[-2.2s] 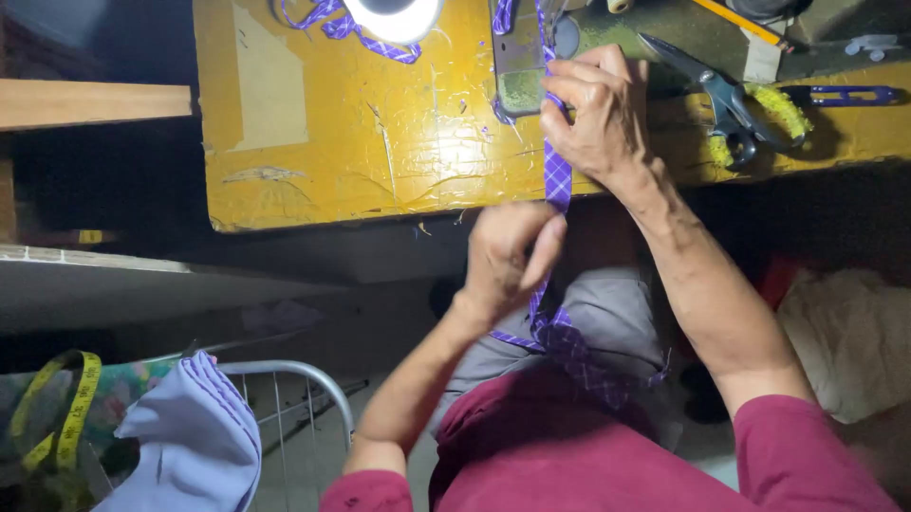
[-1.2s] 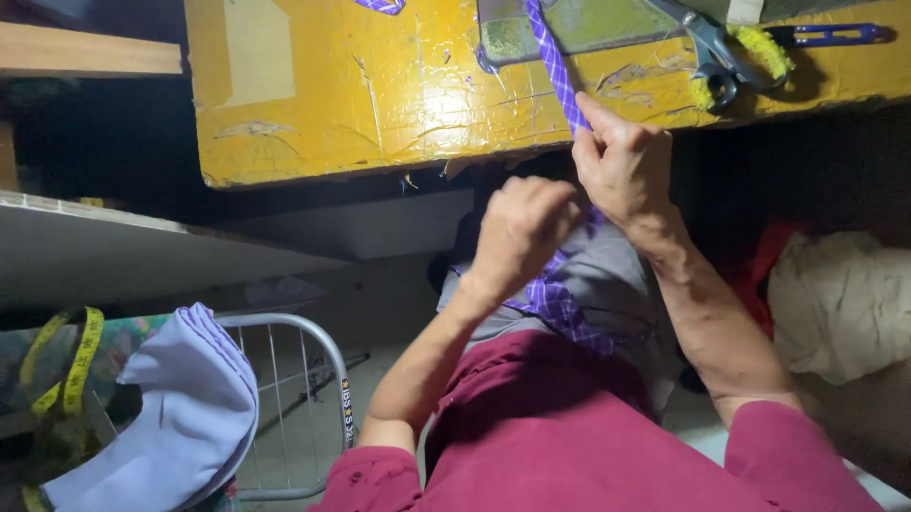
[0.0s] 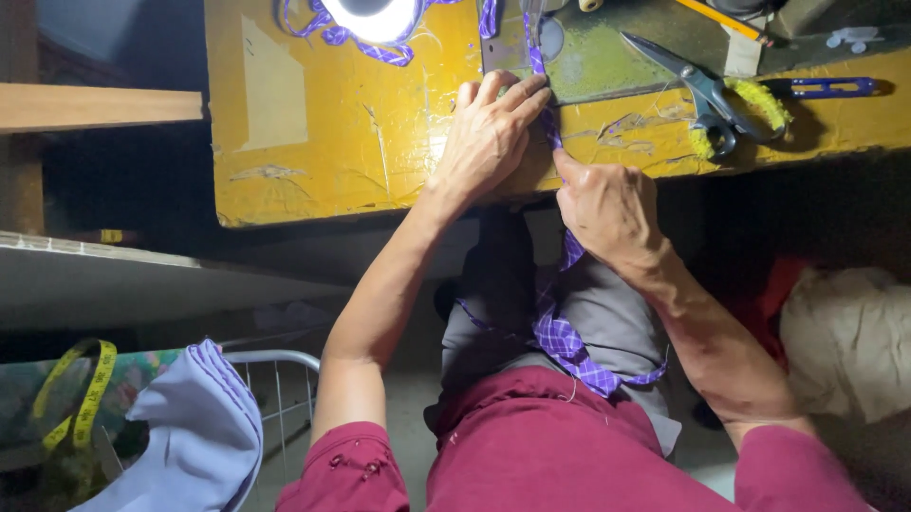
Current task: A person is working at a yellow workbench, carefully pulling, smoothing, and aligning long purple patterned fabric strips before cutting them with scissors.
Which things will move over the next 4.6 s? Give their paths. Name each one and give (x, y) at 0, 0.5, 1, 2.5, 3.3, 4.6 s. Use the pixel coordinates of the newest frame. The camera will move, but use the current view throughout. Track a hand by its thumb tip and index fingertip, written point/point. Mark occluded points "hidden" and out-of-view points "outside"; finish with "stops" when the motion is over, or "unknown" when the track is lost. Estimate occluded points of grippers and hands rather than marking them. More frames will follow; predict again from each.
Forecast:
long purple plaid fabric strip: (558, 146) (547, 129) (553, 166) (577, 166) (555, 142) (560, 190)
left hand: (521, 117)/(548, 87) (509, 102)/(537, 74) (506, 97)/(537, 70) (528, 108)/(543, 90) (525, 112)/(546, 89) (507, 99)/(517, 58)
right hand: (573, 185)/(555, 150) (563, 165)/(545, 131) (552, 143)/(543, 120) (591, 168)/(570, 125) (566, 178)/(555, 141) (559, 119)/(546, 85)

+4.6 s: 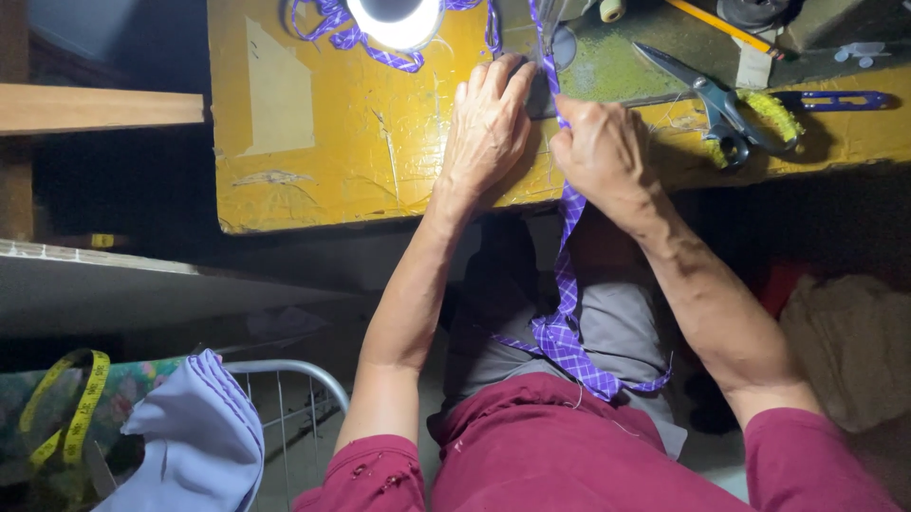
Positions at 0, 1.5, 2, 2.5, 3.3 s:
long purple plaid fabric strip: (572, 199) (577, 156) (567, 148) (568, 176) (574, 191)
left hand: (520, 107)/(531, 66) (556, 128)/(571, 104) (532, 125)/(560, 94) (534, 119)/(553, 88) (518, 108)/(531, 73)
right hand: (573, 128)/(559, 94) (591, 199)/(575, 156) (580, 188)/(567, 149) (573, 163)/(562, 136) (569, 125)/(556, 91)

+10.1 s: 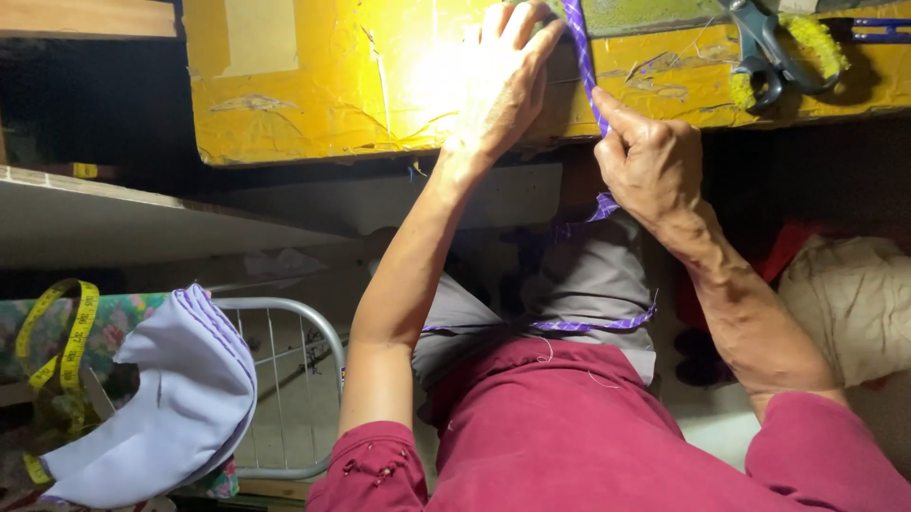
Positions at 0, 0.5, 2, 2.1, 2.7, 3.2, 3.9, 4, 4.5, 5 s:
long purple plaid fabric strip: (601, 121) (584, 77) (572, 20) (572, 18) (590, 91) (590, 74) (573, 53) (572, 52) (587, 86) (583, 68)
left hand: (536, 51)/(561, 19) (548, 54)/(580, 18) (525, 15)/outside (526, 16)/outside (528, 38)/outside (540, 38)/(580, 5) (529, 33)/outside (528, 23)/outside (538, 29)/(570, 15) (532, 30)/(565, 8)
right hand: (619, 133)/(599, 91) (603, 136)/(587, 90) (581, 71)/(574, 24) (582, 65)/(572, 18) (598, 110)/(595, 77) (608, 120)/(594, 77) (585, 108)/(573, 75) (580, 96)/(572, 62) (588, 91)/(582, 70) (601, 101)/(585, 67)

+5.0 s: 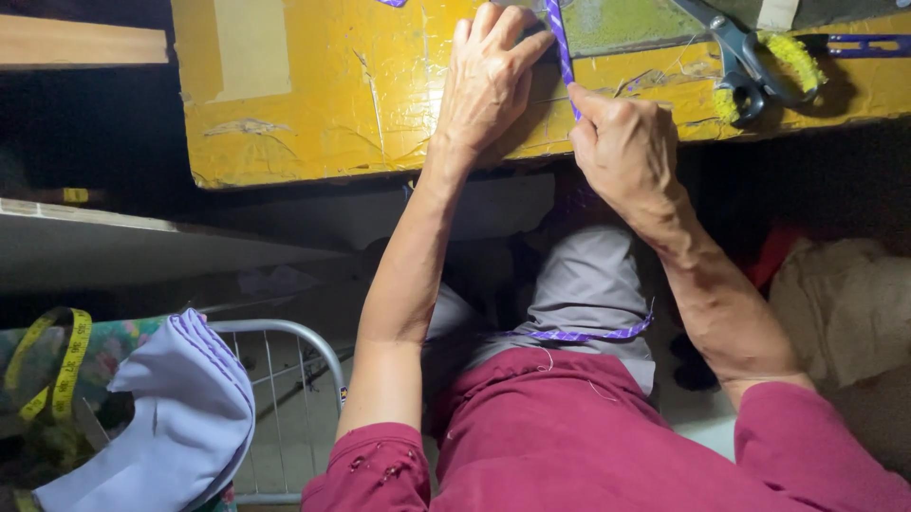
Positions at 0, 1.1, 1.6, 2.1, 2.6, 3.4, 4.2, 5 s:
long purple plaid fabric strip: (571, 85) (558, 39) (549, 15) (567, 78) (563, 65) (555, 25) (567, 71) (561, 51)
left hand: (520, 50)/(551, 29) (518, 42)/(545, 10) (505, 35)/outside (518, 46)/(546, 23) (521, 52)/(552, 24) (511, 42)/outside (514, 44)/(540, 21) (525, 57)/(550, 33)
right hand: (589, 117)/(573, 84) (565, 92)/(558, 67) (557, 59)/(547, 32) (570, 89)/(571, 98) (579, 109)/(564, 68) (568, 78)/(558, 33) (565, 74)/(568, 51) (578, 86)/(563, 50)

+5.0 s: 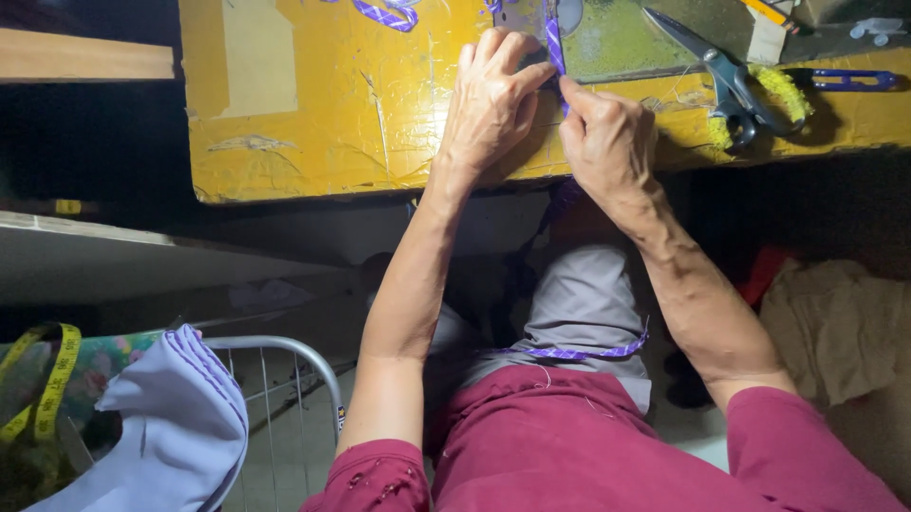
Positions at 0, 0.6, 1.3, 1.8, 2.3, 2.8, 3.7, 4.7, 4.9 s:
long purple plaid fabric strip: (562, 80) (559, 58) (573, 151) (571, 98) (561, 77) (557, 64) (584, 127) (576, 121) (575, 120)
left hand: (528, 85)/(552, 63) (520, 72)/(552, 44) (502, 71)/(527, 34) (519, 71)/(550, 56) (518, 79)/(551, 41) (521, 77)/(545, 26) (529, 73)/(530, 57) (530, 96)/(530, 96) (522, 87)/(533, 83)
right hand: (579, 113)/(564, 79) (570, 110)/(561, 64) (566, 61)/(555, 30) (575, 105)/(568, 102) (572, 124)/(563, 84) (567, 109)/(557, 66) (574, 114)/(578, 99) (589, 134)/(573, 97) (588, 133)/(573, 99)

